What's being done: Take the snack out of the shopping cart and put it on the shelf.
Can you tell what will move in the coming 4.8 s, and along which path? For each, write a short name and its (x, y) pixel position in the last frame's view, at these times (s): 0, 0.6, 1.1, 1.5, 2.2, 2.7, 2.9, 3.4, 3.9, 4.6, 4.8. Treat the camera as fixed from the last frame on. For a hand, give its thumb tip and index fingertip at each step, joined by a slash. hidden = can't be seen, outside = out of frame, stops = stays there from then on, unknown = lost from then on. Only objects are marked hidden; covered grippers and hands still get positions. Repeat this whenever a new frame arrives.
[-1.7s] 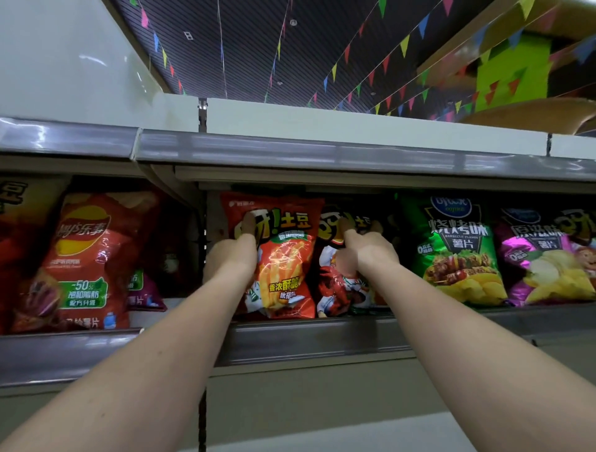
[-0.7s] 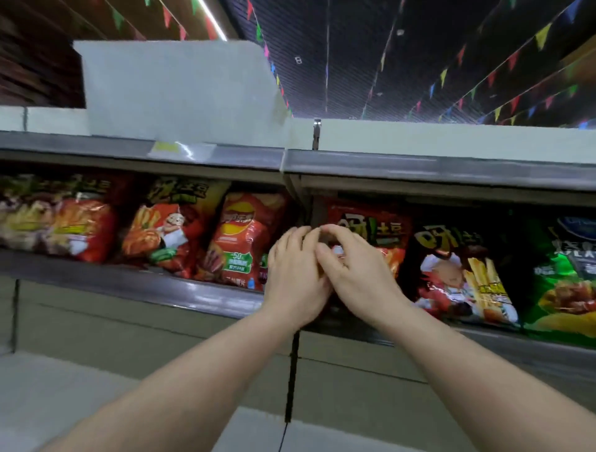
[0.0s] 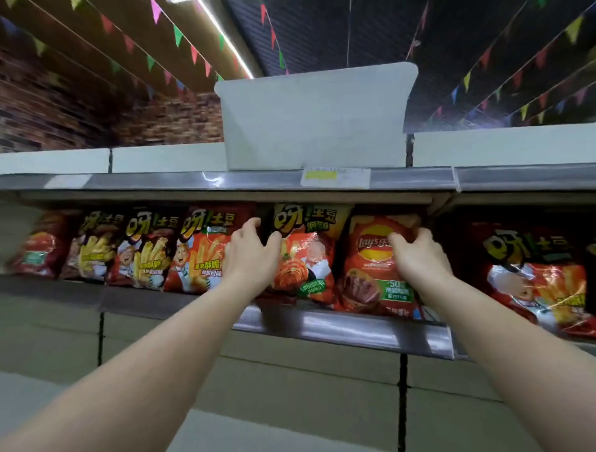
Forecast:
red Lay's chip bag: (380, 264) (365, 263) (373, 268) (374, 261) (384, 262) stops
red tomato potato snack bag: (207, 250) (207, 250) (207, 250) (207, 250) (226, 254) (221, 254) (223, 253) (204, 249) (204, 248) (227, 253) (223, 251)
black potato snack bag: (144, 248) (144, 248) (144, 248) (144, 248) (144, 248) (144, 248) (144, 248) (144, 248) (150, 250) (174, 252) (174, 252)
left hand: (276, 231)/(256, 216) (325, 250)/(318, 223) (331, 258)/(325, 234) (296, 233)/(294, 200) (246, 251)/(234, 229) (246, 255)/(235, 232) (248, 255)/(238, 232) (177, 254)/(174, 229) (144, 235)/(145, 210) (172, 249)/(177, 221) (169, 250)/(177, 223)
right hand: (392, 232)/(409, 232) (332, 245)/(354, 223) (336, 258)/(353, 248) (329, 246)/(345, 230) (270, 261)/(288, 234) (275, 266)/(291, 238) (272, 264)/(287, 234) (216, 269)/(223, 233) (172, 246)/(181, 214) (181, 247)/(209, 226) (181, 244)/(199, 217)

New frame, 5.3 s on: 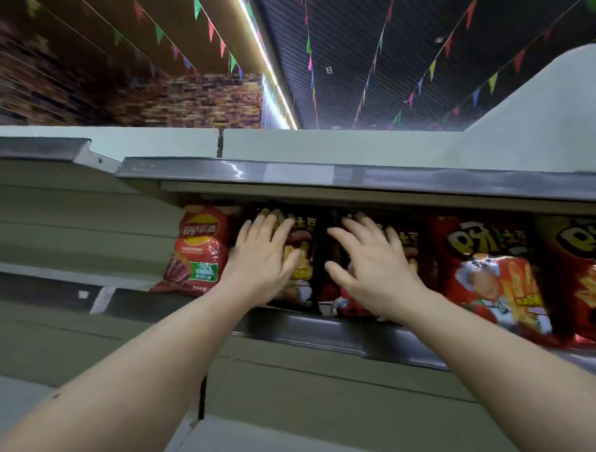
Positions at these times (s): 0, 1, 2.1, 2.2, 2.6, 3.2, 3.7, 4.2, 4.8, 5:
yellow and red potato snack bag: (573, 270) (573, 270) (573, 270) (573, 270) (573, 270) (573, 270) (573, 270) (573, 270) (573, 270) (580, 284)
red tomato potato snack bag: (494, 278) (494, 278) (494, 278) (494, 278) (494, 278) (494, 278) (494, 278) (472, 277) (469, 276) (482, 278)
black potato snack bag: (377, 266) (401, 270) (401, 270) (401, 270) (401, 270) (401, 270) (401, 270) (379, 270) (330, 263) (319, 265)
black potato snack bag: (279, 256) (284, 258) (267, 250) (267, 250) (267, 250) (275, 257) (285, 256) stops
red Lay's chip bag: (197, 250) (196, 250) (214, 253) (212, 253) (214, 253) (200, 252) (207, 249) (201, 253) hidden hidden
left hand: (303, 244)/(290, 213) (239, 230)/(235, 213) (208, 220)/(219, 225) (214, 218)/(230, 227) (226, 220)/(238, 229) (229, 232)/(224, 228) (243, 248)/(235, 241) (398, 267)/(396, 231) (415, 268)/(375, 244) (540, 274)/(482, 249)
right hand: (323, 257)/(325, 220) (276, 241)/(295, 217) (178, 246)/(201, 229) (180, 249)/(206, 234) (184, 249)/(211, 241) (260, 243)/(279, 217) (258, 248)/(275, 238) (454, 243)/(464, 222) (472, 258)/(473, 228) outside

